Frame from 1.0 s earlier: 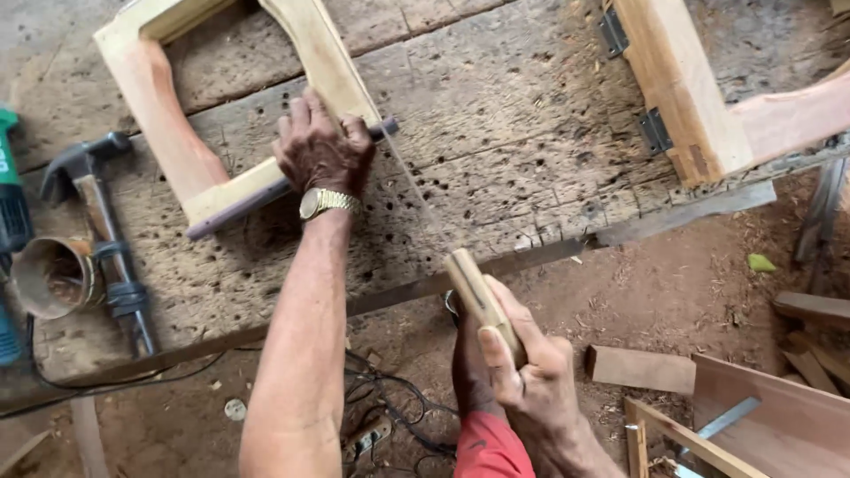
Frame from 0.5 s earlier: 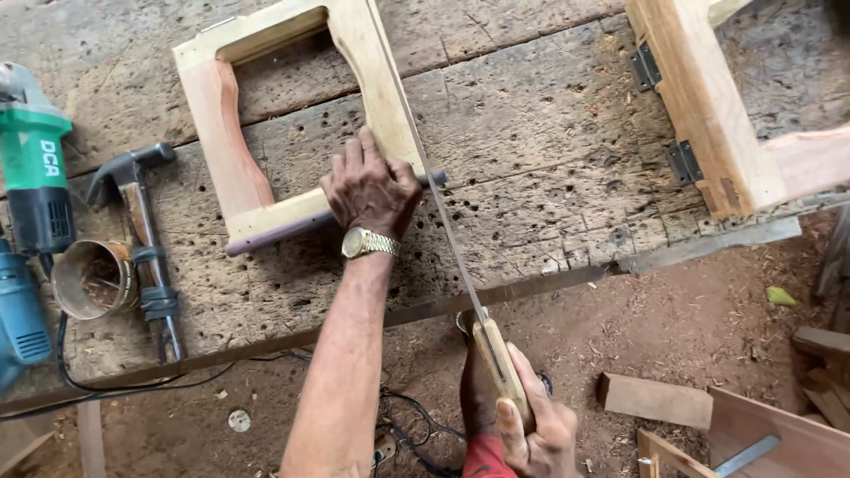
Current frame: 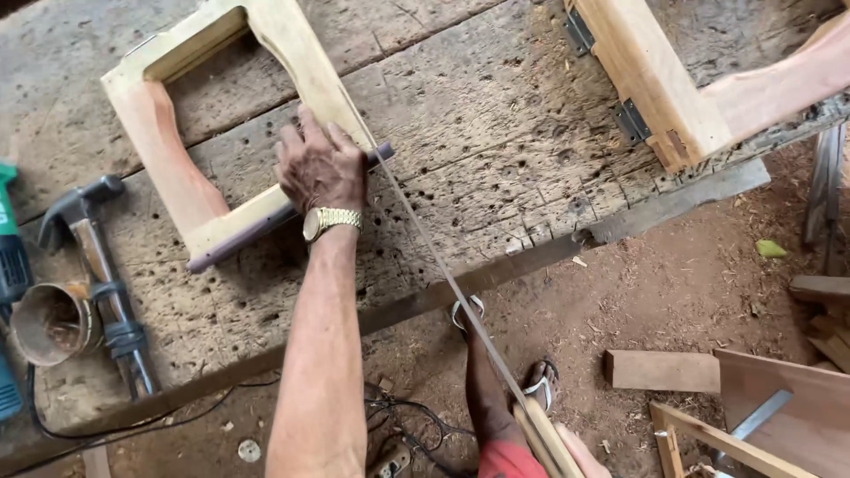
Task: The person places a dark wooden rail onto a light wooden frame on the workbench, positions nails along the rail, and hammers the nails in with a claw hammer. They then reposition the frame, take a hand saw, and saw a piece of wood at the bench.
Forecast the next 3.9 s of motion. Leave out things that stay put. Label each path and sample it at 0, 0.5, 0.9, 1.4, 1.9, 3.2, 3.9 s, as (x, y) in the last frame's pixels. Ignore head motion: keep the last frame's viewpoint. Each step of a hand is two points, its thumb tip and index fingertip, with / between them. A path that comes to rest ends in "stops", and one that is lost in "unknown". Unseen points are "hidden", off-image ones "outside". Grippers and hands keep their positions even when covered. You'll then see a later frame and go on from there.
hand saw with wooden handle: (511, 388) (444, 292) (462, 294) (457, 300) (469, 300) (479, 337) (459, 301)
light wooden frame with dark rail: (242, 122) (239, 120) (238, 130) (239, 144) (241, 149) (240, 125) (236, 123)
right hand: (545, 451)/(556, 395) (473, 351)/(478, 304) (499, 369)/(506, 319) (498, 372)/(504, 324) (516, 378)/(519, 329) (519, 417)/(524, 368) (504, 390)/(512, 341)

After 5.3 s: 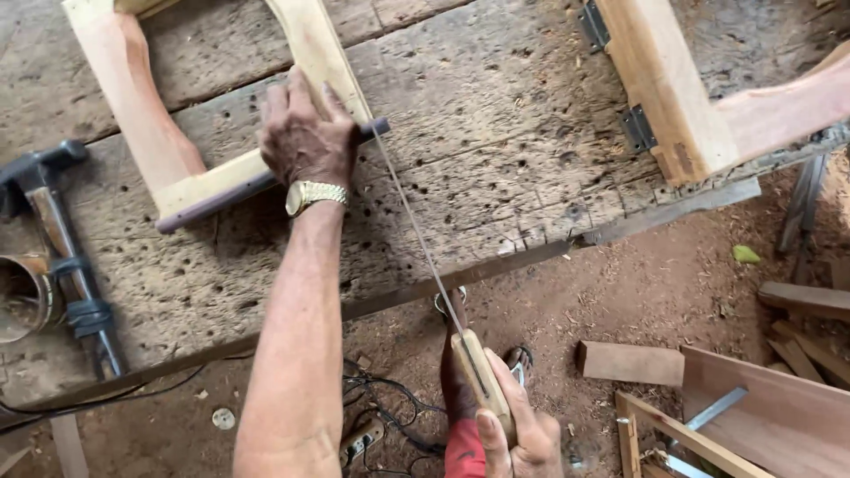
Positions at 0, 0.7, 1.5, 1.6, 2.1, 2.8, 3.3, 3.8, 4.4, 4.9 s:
hand saw with wooden handle: (461, 332) (473, 286) (526, 382) (510, 356) (455, 290) (470, 285) (478, 316) (533, 396) (468, 281) (491, 329)
light wooden frame with dark rail: (219, 73) (210, 68) (219, 81) (224, 89) (203, 58) (221, 50) (219, 94) (228, 77) (222, 69) (211, 73)
left hand: (319, 85)/(292, 67) (326, 82)/(307, 78) (322, 84)/(304, 76) (320, 78)/(300, 73) (313, 71)/(292, 61) (318, 80)/(300, 70) (322, 89)/(302, 79) (321, 80)/(312, 81) (321, 88)/(306, 84) (327, 83)/(304, 78)
right hand: (483, 407)/(498, 349) (506, 375)/(515, 324) (578, 442)/(555, 407) (552, 421)/(547, 379) (483, 370)/(496, 322) (500, 365)/(511, 311) (513, 391)/(518, 336) outside/(535, 428) (503, 376)/(513, 320) (516, 394)/(527, 346)

